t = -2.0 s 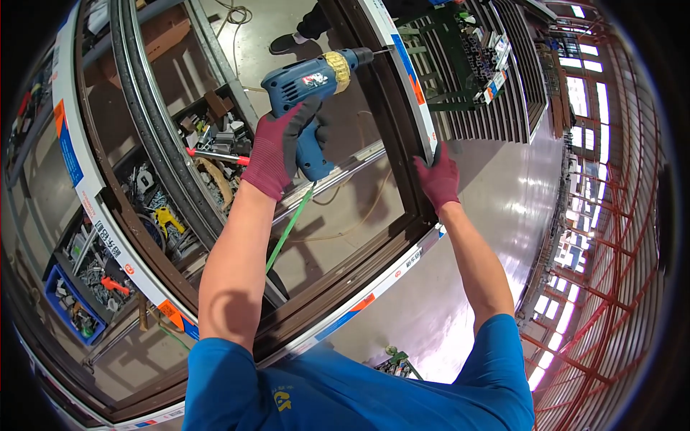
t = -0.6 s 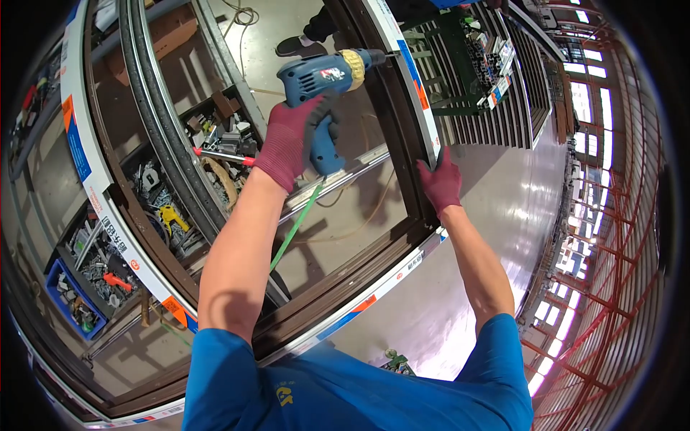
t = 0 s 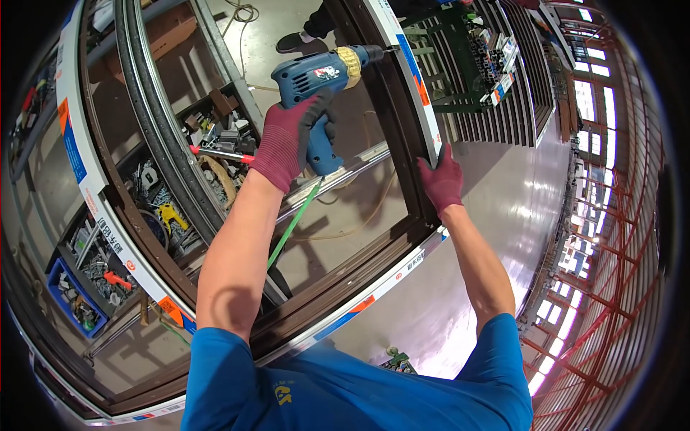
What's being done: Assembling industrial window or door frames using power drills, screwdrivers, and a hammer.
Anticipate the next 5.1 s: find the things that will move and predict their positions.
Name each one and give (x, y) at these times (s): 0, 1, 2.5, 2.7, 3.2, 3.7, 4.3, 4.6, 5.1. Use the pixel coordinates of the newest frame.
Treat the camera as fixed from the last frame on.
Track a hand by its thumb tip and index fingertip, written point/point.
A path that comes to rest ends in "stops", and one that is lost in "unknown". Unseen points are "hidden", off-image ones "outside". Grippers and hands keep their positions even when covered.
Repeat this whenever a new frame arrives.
blue power drill with yellow tape: (315, 82) (250, 123) (205, 146) (203, 146) (203, 143) (191, 146) (190, 144) (189, 144) (208, 143)
left hand: (328, 93)/(327, 104) (271, 146)/(269, 142) (126, 236)/(125, 240) (127, 236)/(127, 241) stops
right hand: (419, 160)/(441, 148) (417, 155)/(443, 139) (237, 136)/(220, 135) (235, 139)/(223, 135) (232, 134)/(221, 131) (224, 135)/(210, 132) (218, 129)/(206, 126) (217, 131)/(204, 128) (241, 133)/(224, 128)

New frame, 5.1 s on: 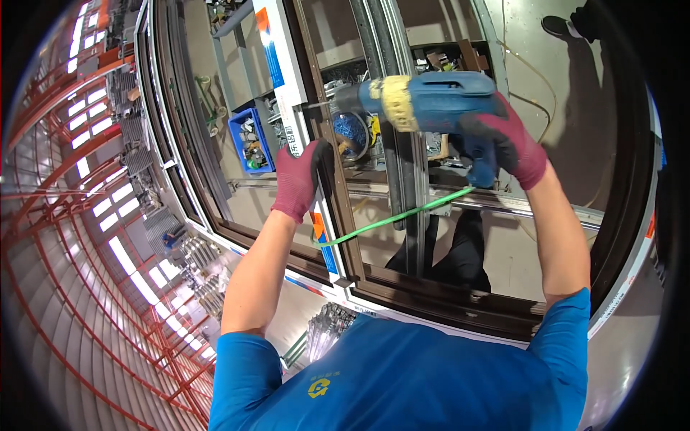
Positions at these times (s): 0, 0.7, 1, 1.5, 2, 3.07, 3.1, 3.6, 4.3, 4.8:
blue power drill with yellow tape: (431, 105) (427, 95) (425, 95) (428, 99) (428, 97) (455, 121) (455, 122) (460, 127) (437, 128) (424, 120)
left hand: (318, 142)/(320, 143) (312, 146)/(316, 145) (311, 148)/(314, 147) (309, 149)/(312, 147) (308, 151)/(311, 150) (309, 174)/(306, 155) (309, 174)/(306, 156) (314, 181)/(305, 153) (315, 155)/(316, 154) (317, 150)/(320, 153)
right hand: (469, 117)/(457, 95) (457, 106)/(444, 99) (458, 105)/(444, 103) (456, 108)/(446, 99) (460, 113)/(448, 100) (498, 140)/(475, 132) (498, 140)/(476, 132) (513, 147)/(491, 138) (481, 148)/(474, 118) (461, 134)/(454, 110)

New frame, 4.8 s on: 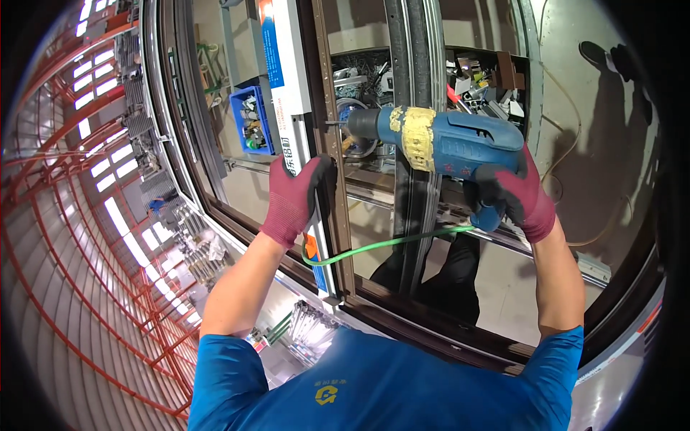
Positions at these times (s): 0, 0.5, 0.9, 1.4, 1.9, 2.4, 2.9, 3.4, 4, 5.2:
blue power drill with yellow tape: (447, 143) (452, 140) (438, 129) (526, 172) (271, 361) (200, 190) (249, 110) (259, 100) (244, 108) (244, 108)
black and silver pneumatic screwdriver: hidden hidden hidden hidden (317, 130) (317, 130) (317, 130) (317, 130) (317, 130) (256, 186)
left hand: (320, 159)/(322, 161) (322, 154)/(322, 156) (326, 149)/(326, 147) (340, 136)/(335, 138) (280, 335)/(288, 313) (211, 239)/(219, 224) (247, 126)/(248, 126) (253, 122)/(253, 121) (256, 129)/(251, 120) (258, 209)/(256, 183)
right hand: (488, 173)/(483, 137) (488, 170)/(484, 136) (472, 151)/(467, 125) (556, 225)/(503, 186) (258, 406)/(248, 323) (234, 250)/(232, 219) (297, 241)/(310, 225) (362, 125)/(369, 116) (361, 120)/(368, 114) (276, 162)/(276, 155)

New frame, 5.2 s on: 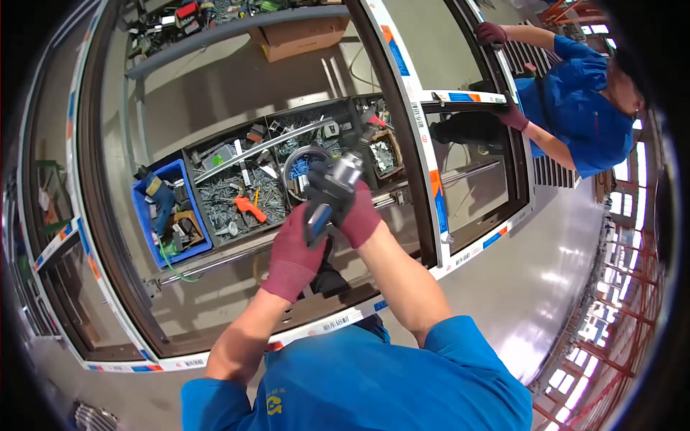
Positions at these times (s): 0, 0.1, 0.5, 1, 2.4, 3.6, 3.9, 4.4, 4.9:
black and silver pneumatic screwdriver: (334, 192) (361, 201) (412, 214) (373, 179) (333, 115) (332, 113) (331, 113) (337, 110) (344, 108)
blue screw: hidden hidden hidden (438, 130) (392, 98) (393, 97) (393, 97) (393, 96) (400, 96)
left hand: (327, 234)/(309, 207) (348, 246)/(330, 212) (408, 261)/(394, 230) (352, 223)/(337, 191) (311, 143)/(300, 115) (309, 140)/(299, 108) (310, 139)/(298, 109) (323, 132)/(305, 103) (332, 117)/(306, 101)
right hand: (339, 166)/(328, 166) (364, 174)/(352, 172) (428, 175)/(417, 174) (444, 129)/(434, 132) (436, 100)/(415, 108) (422, 98)/(408, 108) stops

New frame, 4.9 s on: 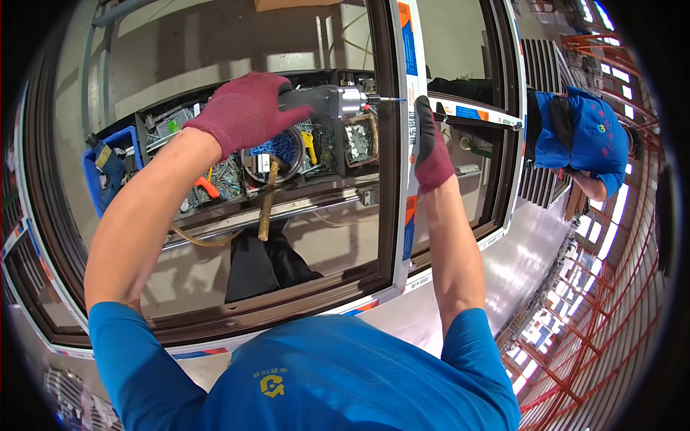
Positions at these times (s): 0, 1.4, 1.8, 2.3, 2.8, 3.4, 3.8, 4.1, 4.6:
black and silver pneumatic screwdriver: (321, 102) (314, 96) (271, 120) (275, 149) (282, 142) (291, 133) (298, 122) (304, 116) (308, 110)
blue screw: hidden hidden (394, 145) (368, 121) (373, 119) (375, 113) (381, 108) stops
left hand: (304, 111)/(276, 81) (303, 101)/(277, 81) (239, 152)/(226, 119) (236, 180)/(232, 141) (250, 173)/(239, 135) (270, 158)/(250, 124) (281, 142)/(257, 108) (284, 134)/(261, 100) (286, 125)/(268, 93)
right hand: (424, 102)/(402, 103) (436, 112)/(413, 108) (414, 133)/(418, 117) (385, 115)/(376, 110) (379, 114)/(372, 114) (372, 109)/(365, 108) (374, 102)/(361, 101) (379, 102)/(365, 100) (402, 185)/(419, 162)

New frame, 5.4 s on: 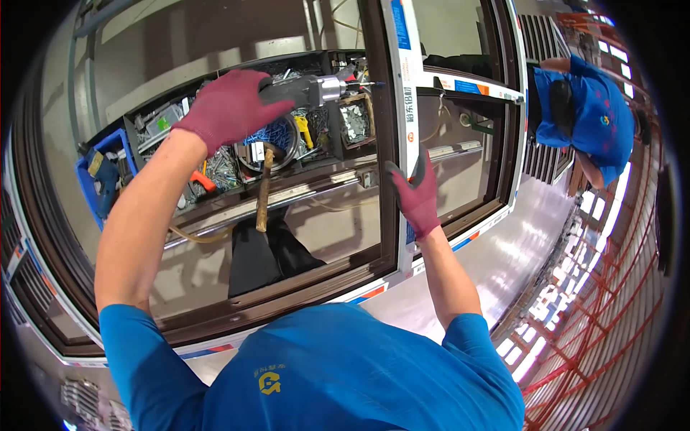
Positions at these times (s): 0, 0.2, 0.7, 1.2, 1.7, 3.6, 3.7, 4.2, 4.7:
black and silver pneumatic screwdriver: (304, 92) (295, 93) (264, 93) (263, 86) (265, 95) (279, 162) (275, 160) (288, 135) (294, 121)
blue screw: (376, 84) (367, 82) hidden hidden hidden (359, 102) (356, 99) (366, 93) (372, 87)
left hand: (283, 107)/(259, 79) (268, 102)/(251, 79) (270, 91)/(254, 101) (255, 86)/(243, 97) (262, 102)/(254, 97) (275, 206)/(259, 158) (272, 198)/(255, 153) (275, 163)/(260, 138) (283, 149)/(266, 123)
right hand: (394, 168)/(412, 139) (382, 166)/(403, 142) (299, 75)/(289, 81) (286, 69)/(279, 76) (293, 75)/(283, 84) (344, 96)/(326, 97) (343, 97)/(324, 100) (358, 87)/(331, 91) (363, 83)/(340, 82)

